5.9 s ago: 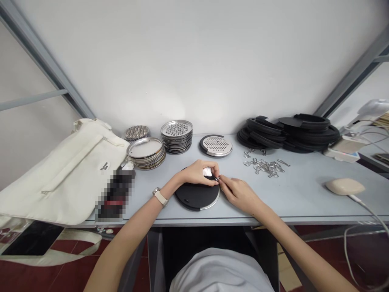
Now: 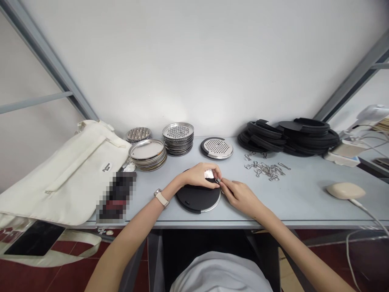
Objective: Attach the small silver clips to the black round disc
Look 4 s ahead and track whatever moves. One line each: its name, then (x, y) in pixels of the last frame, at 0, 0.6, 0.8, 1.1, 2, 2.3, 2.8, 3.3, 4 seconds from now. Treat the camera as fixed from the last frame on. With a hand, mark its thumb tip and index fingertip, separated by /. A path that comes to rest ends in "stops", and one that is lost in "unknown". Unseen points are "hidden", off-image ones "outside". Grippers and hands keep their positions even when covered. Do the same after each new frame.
left hand: (218, 187)/(221, 180) (220, 184)/(220, 179) (217, 180)/(218, 179) (217, 180)/(217, 180) stops
right hand: (222, 185)/(220, 189) (221, 184)/(221, 189) (221, 184)/(223, 191) (222, 185)/(224, 192) (222, 188)/(225, 197) stops

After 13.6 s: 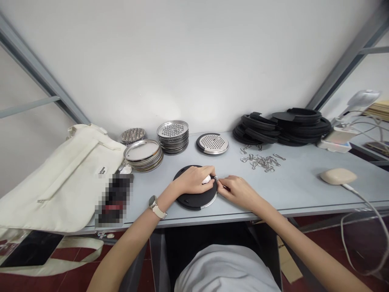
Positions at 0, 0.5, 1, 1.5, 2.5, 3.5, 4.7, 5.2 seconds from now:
right hand: (218, 184)/(225, 194) (218, 181)/(220, 188) (218, 181)/(221, 190) (217, 179)/(221, 188) (218, 181)/(223, 191) (218, 181)/(223, 191) (218, 179)/(222, 190) (218, 179)/(220, 187)

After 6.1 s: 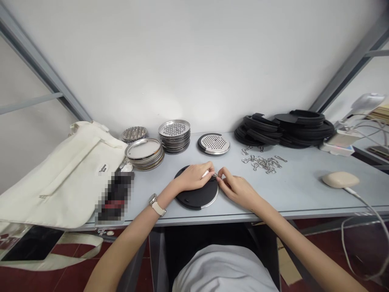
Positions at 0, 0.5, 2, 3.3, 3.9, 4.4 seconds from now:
left hand: (213, 173)/(213, 174) (213, 171)/(211, 173) (217, 180)/(213, 177) stops
right hand: (219, 179)/(218, 179) (219, 179)/(219, 183) (219, 180)/(222, 189) (219, 181)/(222, 189) (219, 181)/(222, 189) (220, 179)/(222, 186)

